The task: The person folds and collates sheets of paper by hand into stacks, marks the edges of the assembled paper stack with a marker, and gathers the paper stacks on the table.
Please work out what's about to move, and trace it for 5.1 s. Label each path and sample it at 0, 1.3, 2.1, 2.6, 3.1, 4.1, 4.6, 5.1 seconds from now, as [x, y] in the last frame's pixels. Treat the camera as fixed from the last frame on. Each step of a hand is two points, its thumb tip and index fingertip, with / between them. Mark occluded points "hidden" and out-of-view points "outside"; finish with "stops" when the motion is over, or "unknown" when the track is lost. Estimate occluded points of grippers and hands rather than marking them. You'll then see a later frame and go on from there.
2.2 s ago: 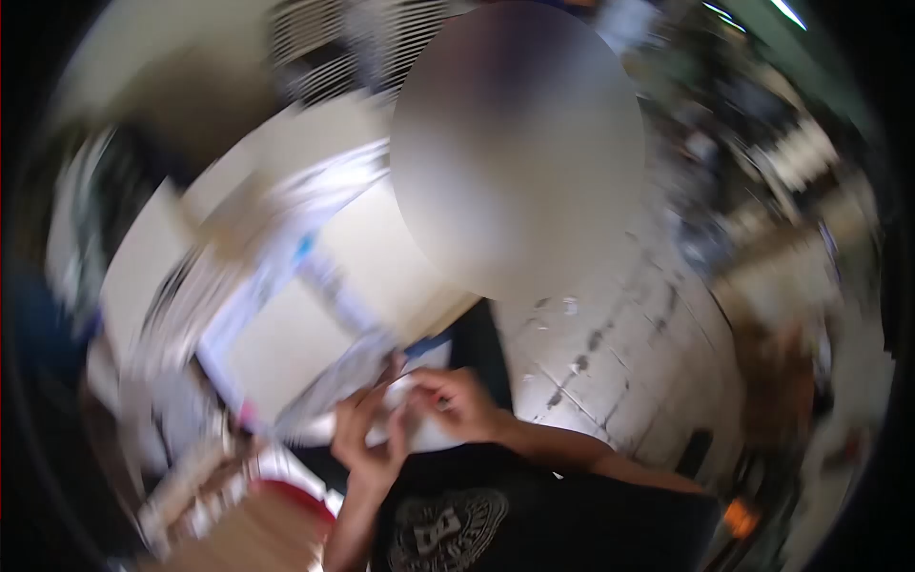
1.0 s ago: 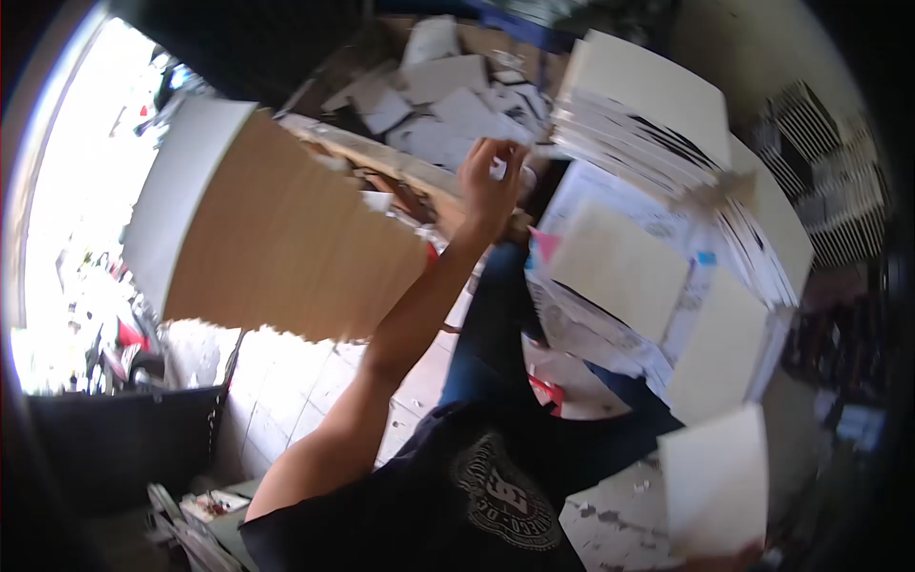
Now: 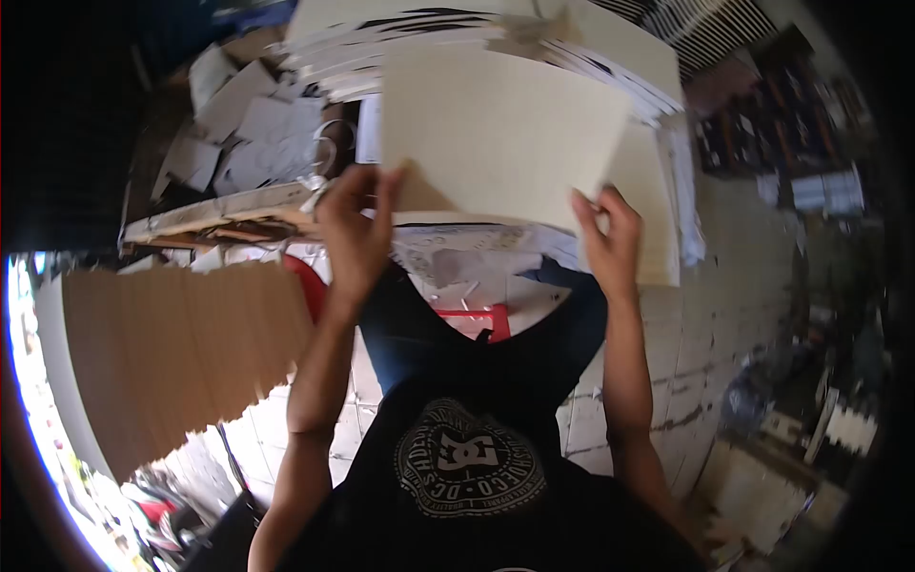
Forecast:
cream folded paper sheet: [500, 136] [524, 109] [689, 301] hidden hidden [679, 410] [731, 288] [467, 113]
left hand: [396, 175]/[395, 185] [399, 159]/[395, 147] [571, 138]/[560, 115] unknown
right hand: [574, 196]/[585, 209] [636, 208]/[629, 207] [672, 273]/[676, 278] unknown

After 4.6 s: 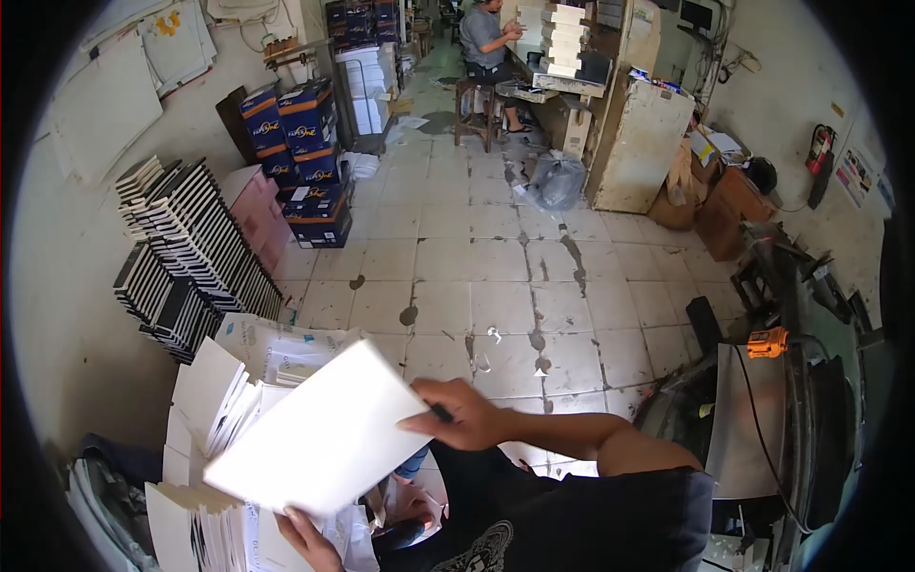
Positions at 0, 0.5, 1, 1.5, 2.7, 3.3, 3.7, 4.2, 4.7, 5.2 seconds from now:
cream folded paper sheet: [322, 429] [242, 568] [261, 533] [257, 527] [280, 530] [287, 531] [288, 529] [285, 528] [285, 536] [282, 540]
left hand: [293, 508]/[284, 500] outside outside outside outside outside outside outside outside outside
right hand: [408, 428]/[401, 415] [278, 541]/[287, 530] [281, 507]/[277, 503] [282, 500]/[290, 493] [307, 505]/[311, 498] [312, 508]/[310, 501] [314, 511]/[313, 495] [311, 508]/[310, 497] [322, 513]/[302, 509] [322, 514]/[307, 510]

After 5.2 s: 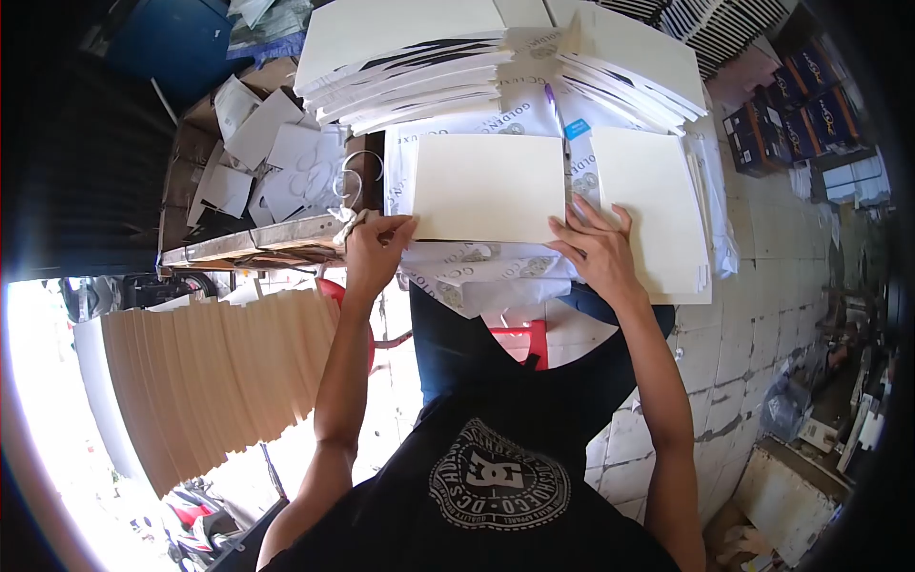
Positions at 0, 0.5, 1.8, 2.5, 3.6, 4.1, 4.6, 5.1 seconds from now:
cream folded paper sheet: [489, 187] [483, 188] [487, 190] [442, 158] hidden hidden hidden hidden
thin cream book block: [489, 192] [489, 192] [489, 192] [438, 157] [462, 197] stops
cream folded paper sheet: [650, 207] [650, 207] [650, 207] [650, 207] [607, 378] [579, 384] [813, 276] [488, 183]
thin white tape backing strip: hidden hidden hidden hidden hidden [624, 375] [315, 197] hidden
left hand: [414, 227]/[407, 223] [422, 245]/[409, 217] [477, 177]/[469, 151] [360, 229]/[379, 234] [629, 379]/[651, 346] [605, 384]/[608, 363] [316, 195]/[289, 193] [399, 257]/[389, 256]
right hand: [554, 247]/[553, 223] [552, 245]/[551, 224] [551, 249]/[552, 223] [677, 232]/[700, 208] [662, 389]/[662, 372] [635, 371]/[632, 377] [821, 395]/[836, 386] [552, 196]/[552, 191]

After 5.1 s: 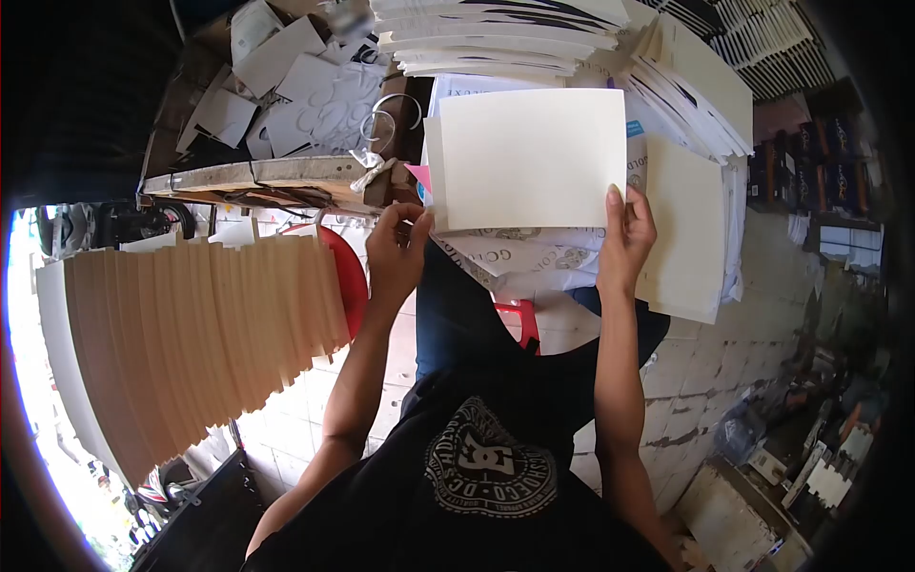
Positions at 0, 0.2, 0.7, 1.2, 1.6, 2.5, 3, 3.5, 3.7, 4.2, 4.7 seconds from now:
thin cream book block: [435, 174] [435, 174] [435, 174] [435, 174] [435, 174] [435, 174] [515, 168] [450, 187] hidden outside outside
cream folded paper sheet: [533, 159] [521, 159] [512, 160] [510, 159] [509, 160] [505, 165] [508, 163] [445, 179] hidden outside outside
left hand: [433, 219]/[421, 215] [443, 244]/[430, 230] [440, 235]/[434, 227] [439, 222]/[437, 234] [438, 222]/[436, 233] [437, 223]/[436, 234] [445, 221]/[445, 240] [329, 250]/[367, 249] [256, 193]/[284, 166] outside [691, 28]/[647, 35]
right hand: [613, 193]/[611, 187] [601, 188]/[598, 183] [587, 189]/[588, 183] [585, 188]/[587, 184] [586, 188]/[597, 198] [583, 195]/[602, 184] [542, 256]/[593, 206] [563, 188]/[542, 147] unknown

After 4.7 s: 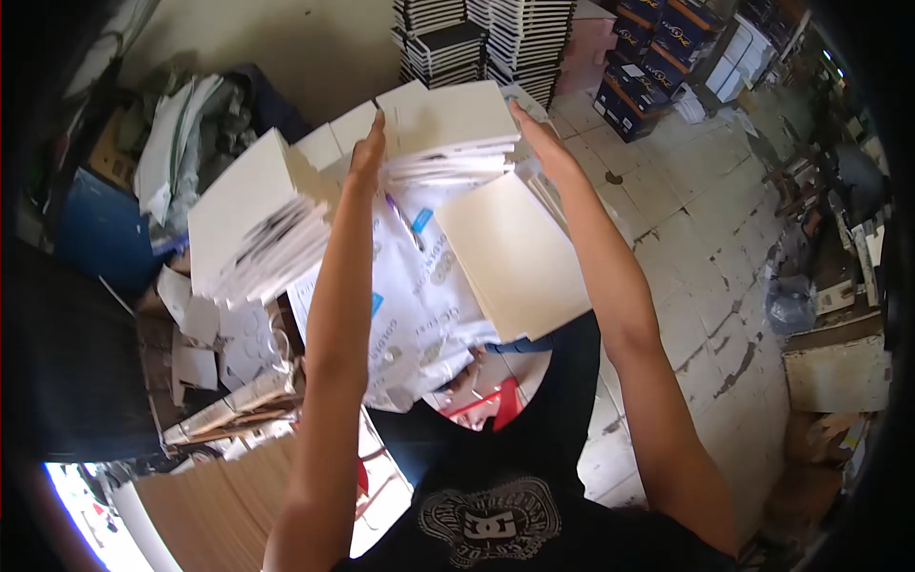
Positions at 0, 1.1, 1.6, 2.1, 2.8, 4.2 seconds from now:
thick stack of cream book blocks: [449, 132] [454, 114] [341, 288] [344, 314] [337, 308] [349, 326]
left hand: [383, 112]/[381, 139] [417, 114]/[411, 109] [322, 371]/[299, 337] [322, 374]/[298, 345] [309, 372]/[269, 324] [349, 401]/[269, 378]
right hand: [512, 103]/[527, 121] [502, 85]/[498, 89] [412, 317]/[394, 216] [371, 341]/[379, 247] [391, 327]/[368, 247] [354, 278]/[378, 288]

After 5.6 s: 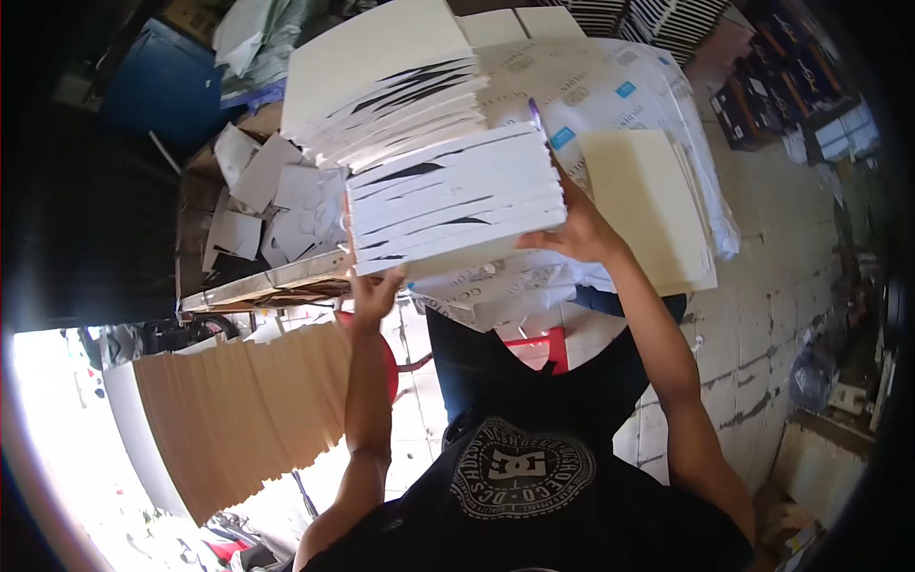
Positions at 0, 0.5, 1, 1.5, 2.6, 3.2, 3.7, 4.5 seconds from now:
thick stack of cream book blocks: [455, 200] [478, 201] [474, 202] [463, 189] [457, 189] stops
purple and white pen: [538, 119] [538, 119] [536, 111] [678, 131] [560, 129] [580, 120] [567, 126] [628, 251]
left hand: [403, 269]/[363, 228] [504, 295]/[429, 134] [501, 252]/[453, 142] [479, 241]/[449, 129] [490, 245]/[443, 137] [486, 241]/[441, 137] stops
right hand: [516, 250]/[534, 150] [513, 253]/[544, 150] [542, 135]/[548, 130] [646, 75]/[629, 70] [551, 100]/[525, 114] [523, 126]/[532, 121] [524, 134]/[528, 131] [568, 237]/[569, 236]

